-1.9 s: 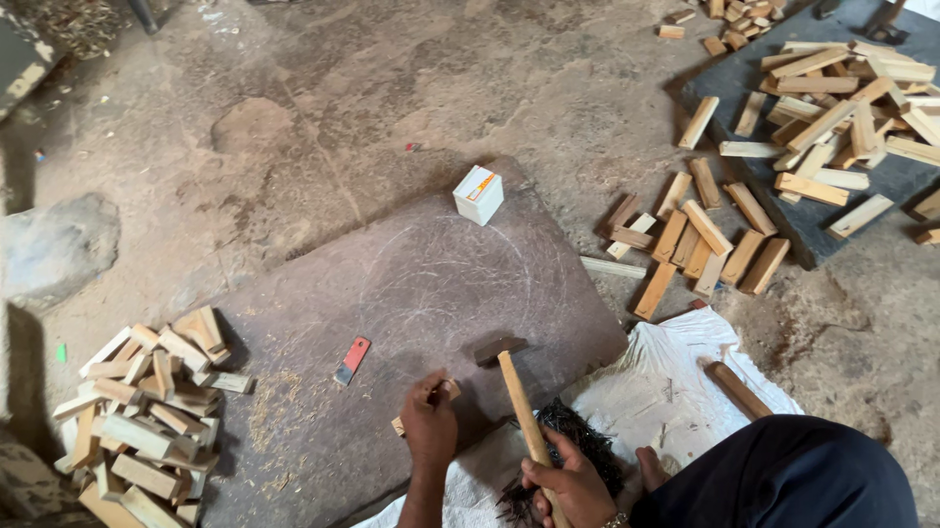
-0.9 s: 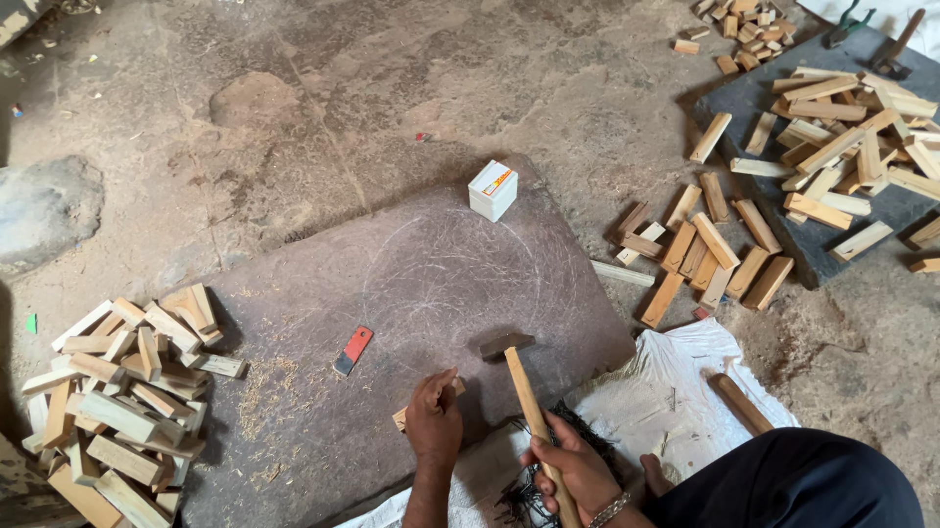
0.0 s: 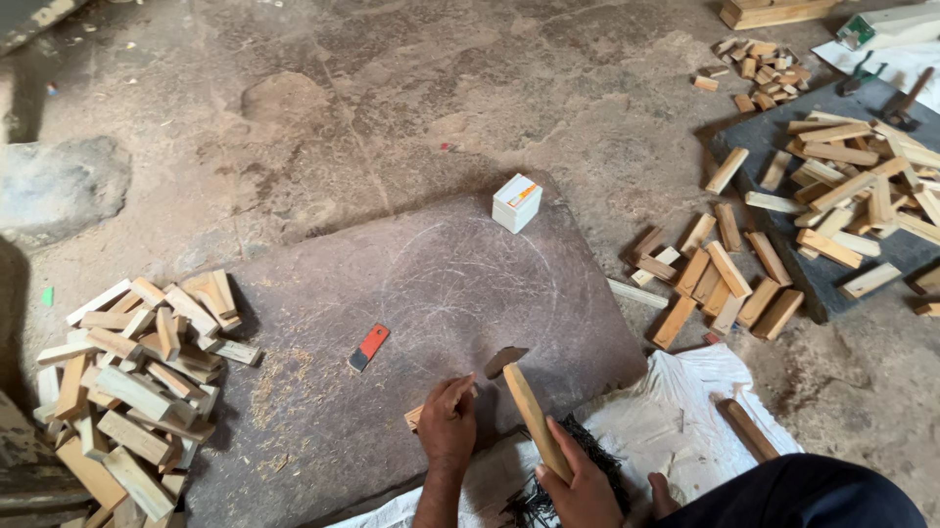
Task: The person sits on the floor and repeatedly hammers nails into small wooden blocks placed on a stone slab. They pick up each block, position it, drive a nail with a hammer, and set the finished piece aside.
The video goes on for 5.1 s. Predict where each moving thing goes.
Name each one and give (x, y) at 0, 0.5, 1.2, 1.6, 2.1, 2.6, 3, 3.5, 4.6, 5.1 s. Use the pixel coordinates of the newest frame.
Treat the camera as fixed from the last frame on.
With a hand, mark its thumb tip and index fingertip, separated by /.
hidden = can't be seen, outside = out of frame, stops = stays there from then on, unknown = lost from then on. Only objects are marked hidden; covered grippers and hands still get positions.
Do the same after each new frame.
wooden-handled hammer: (532, 415) (518, 414) (538, 410) (539, 412) (534, 417) (559, 439) (553, 414) (555, 409) (553, 414) (524, 423)
brown wooden block: (439, 405) (437, 405) (444, 404) (443, 404) (433, 380) hidden hidden hidden (668, 251) (668, 251)
brown wooden block: hidden hidden hidden hidden hidden hidden hidden outside (454, 399) (454, 399)
left hand: (467, 389)/(470, 376) (473, 390)/(448, 358) (459, 393)/(432, 357) (456, 392)/(432, 356) (446, 375)/(436, 374) (595, 350)/(574, 331) outside/(178, 523) outside (463, 437)/(464, 428) (525, 502)/(523, 493)
right hand: (540, 467)/(550, 415) (537, 475)/(538, 414) (551, 473)/(564, 432) (543, 466)/(556, 414) (527, 425)/(537, 396) (550, 452)/(554, 419) (551, 446)/(559, 418) (552, 442)/(557, 414) (548, 475)/(568, 418) (530, 477)/(537, 419)

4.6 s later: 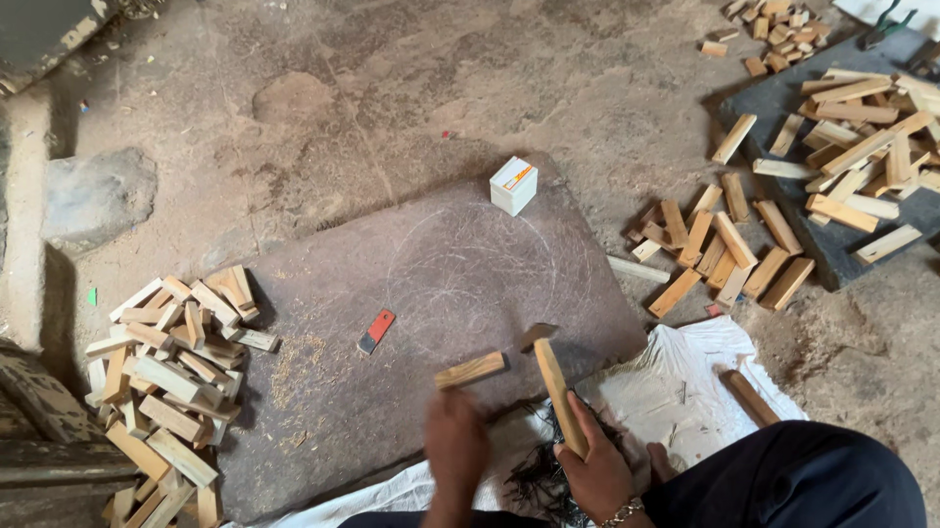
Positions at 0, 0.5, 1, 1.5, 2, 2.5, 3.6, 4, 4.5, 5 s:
wooden-handled hammer: (558, 390) (528, 399) (521, 403) (542, 396) (542, 397) (542, 400) (536, 393) (518, 393) stops
brown wooden block: (468, 370) (468, 370) (468, 370) (468, 370) (468, 370) (468, 370) (443, 376) stops
left hand: (471, 414)/(473, 406) (536, 475)/(534, 467) (538, 477)/(536, 470) (532, 462)/(530, 454) (486, 418)/(486, 407) (463, 362)/(463, 356) (475, 365)/(472, 351) (478, 366)/(457, 336) (479, 367)/(451, 334) (467, 373)/(432, 330)
right hand: (553, 448)/(573, 394) (535, 451)/(542, 395) (534, 459)/(536, 398) (544, 451)/(558, 397) (540, 449)/(555, 395) (538, 451)/(554, 400) (541, 443)/(552, 392) (538, 447)/(535, 390) (537, 447)/(532, 389) (539, 453)/(533, 399)

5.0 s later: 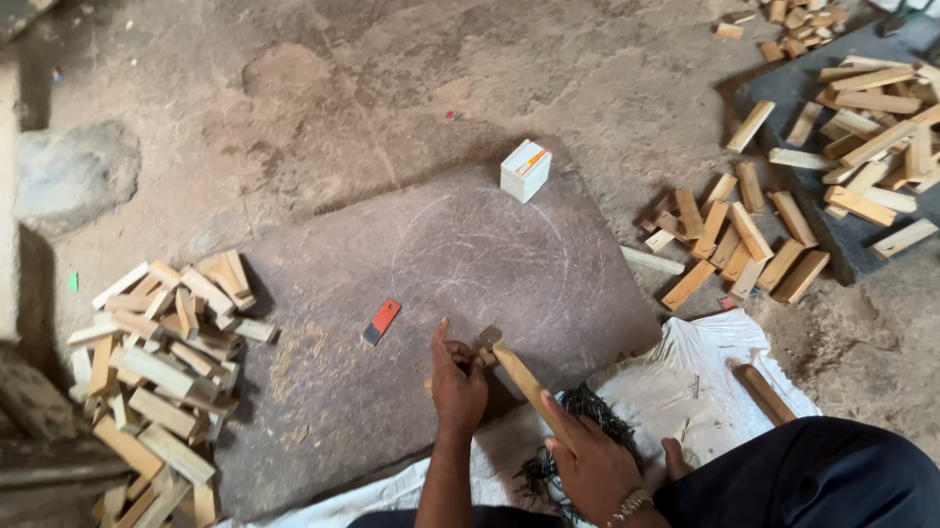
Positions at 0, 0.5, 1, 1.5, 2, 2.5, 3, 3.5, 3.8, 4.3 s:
wooden-handled hammer: (529, 389) (538, 389) (560, 375) (567, 387) (554, 382) (551, 390) (546, 391) (551, 386) stops
brown wooden block: (461, 371) (462, 370) (457, 378) (487, 375) (470, 379) stops
left hand: (478, 364)/(443, 321) (478, 361)/(465, 344) (450, 365)/(417, 366) (469, 386)/(475, 365) (528, 430)/(515, 430) (550, 457)/(538, 460) (510, 435)/(515, 424) (477, 371)/(474, 370) (468, 359)/(466, 351) (470, 359)/(469, 352)
right hand: (554, 447)/(548, 392) (550, 445)/(558, 396) (549, 401)/(567, 369) (559, 424)/(576, 391) (559, 438)/(568, 383) (556, 444)/(565, 389) stops

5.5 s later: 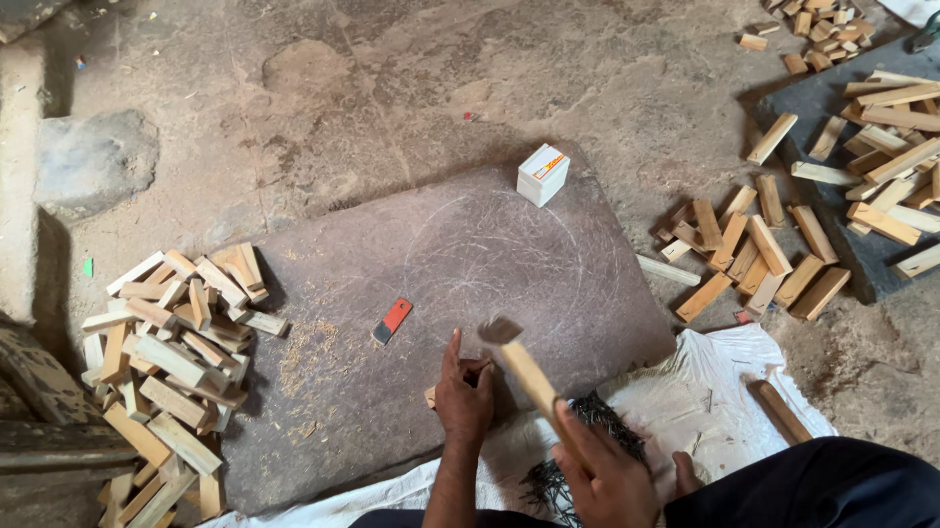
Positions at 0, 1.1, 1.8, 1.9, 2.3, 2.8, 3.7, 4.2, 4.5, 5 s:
wooden-handled hammer: (540, 392) (539, 399) (567, 387) (574, 403) (582, 381) (589, 377) (579, 383) (579, 400) (573, 398) (557, 398)
brown wooden block: (460, 384) (461, 383) (525, 290) (616, 248) hidden hidden hidden (756, 238) stops
pale wooden block: hidden hidden hidden hidden outside outside (288, 439) (491, 368) (470, 372) (470, 372)
left hand: (490, 368)/(453, 331) (474, 372)/(439, 332) (534, 322)/(530, 327) (613, 297)/(606, 298) (441, 378)/(440, 359) outside/(162, 523) (299, 465)/(306, 442) (470, 371)/(464, 364) (497, 426)/(487, 413) (557, 473)/(553, 470)
right hand: (552, 450)/(558, 397) (552, 454)/(560, 402) (557, 434)/(570, 401) (566, 431)/(576, 400) (580, 421)/(580, 388) (587, 420)/(590, 385) (573, 420)/(579, 385) (575, 435)/(587, 409) (566, 448)/(587, 400) (558, 451)/(569, 397)

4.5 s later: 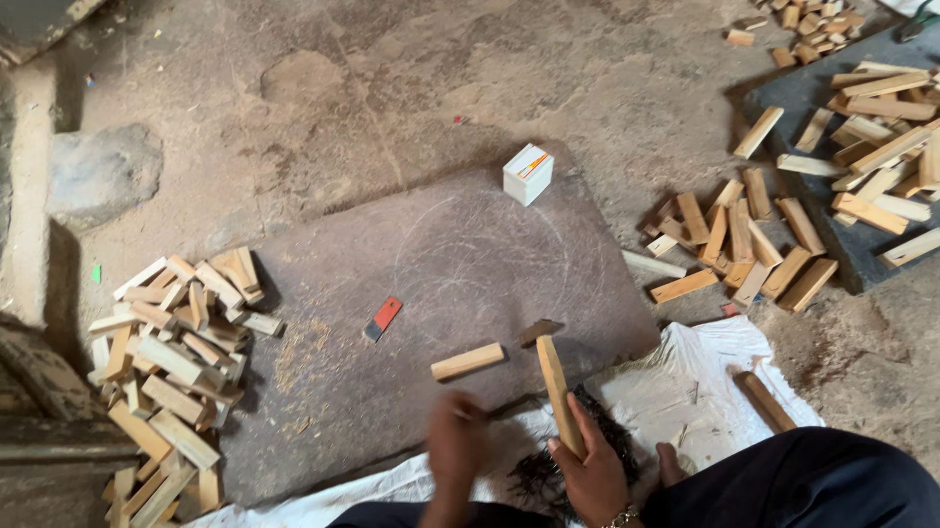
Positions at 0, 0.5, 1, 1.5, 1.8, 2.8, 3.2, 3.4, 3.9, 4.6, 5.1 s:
wooden-handled hammer: (558, 392) (541, 391) (554, 396) (554, 398) (554, 399) (553, 398) (547, 392) (534, 382) (532, 373) (516, 382) (524, 388)
pale wooden block: (467, 361) (467, 361) (467, 361) (467, 361) (467, 361) (467, 361) (451, 366) stops
left hand: (486, 420)/(476, 408) (545, 466)/(542, 463) (527, 449)/(524, 446) (493, 430)/(501, 421) (489, 417)/(490, 403) (471, 355)/(475, 345) (477, 354)/(480, 345) (480, 356)/(468, 334) (481, 359)/(451, 322) (469, 359)/(442, 319) (470, 358)/(442, 319)
right hand: (551, 440)/(572, 393) (542, 443)/(554, 390) (547, 442)/(565, 396) (547, 439)/(567, 397) (547, 439)/(566, 396) (545, 440)/(566, 401) (545, 440)/(562, 392) (549, 445)/(554, 389) (544, 438)/(549, 384) (540, 445)/(538, 397) (542, 449)/(542, 395)

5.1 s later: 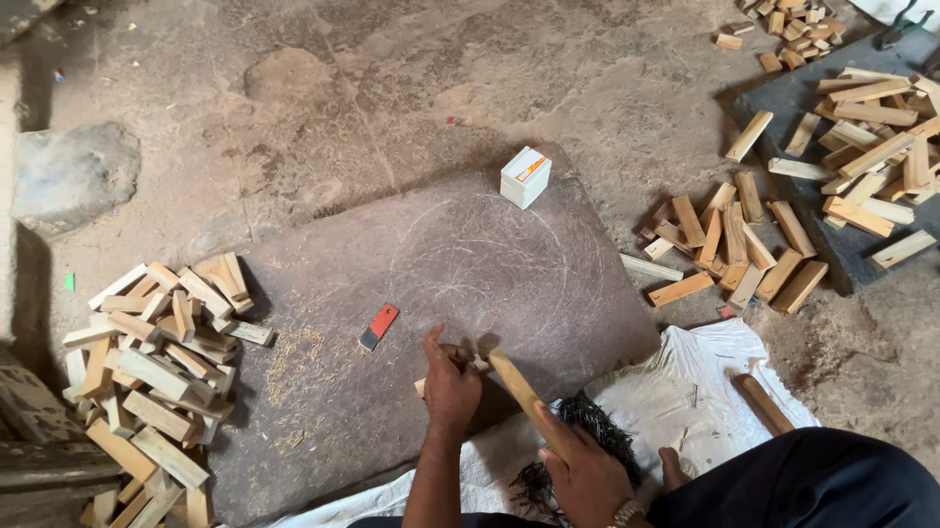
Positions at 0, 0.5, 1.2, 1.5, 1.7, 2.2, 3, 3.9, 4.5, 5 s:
wooden-handled hammer: (526, 396) (559, 396) (557, 388) (558, 390) (553, 391) (543, 401) (547, 401) (548, 406) (548, 406) (543, 398)
pale wooden block: (451, 377) (457, 374) (494, 382) (484, 365) (464, 381) stops
left hand: (469, 365)/(441, 326) (448, 388)/(444, 358) (481, 391)/(482, 360) (472, 382)/(464, 359) (523, 450)/(518, 430) (546, 470)/(540, 472) (490, 429)/(483, 426) (474, 364)/(475, 359) (475, 363)/(476, 357) (482, 367)/(472, 349)
right hand: (546, 458)/(544, 402) (553, 443)/(570, 402) (539, 414)/(555, 365) (540, 424)/(561, 369) (555, 450)/(566, 395) (550, 457)/(557, 403) (545, 448)/(558, 400) (544, 451)/(557, 403) (543, 452)/(558, 404) (552, 451)/(556, 395)

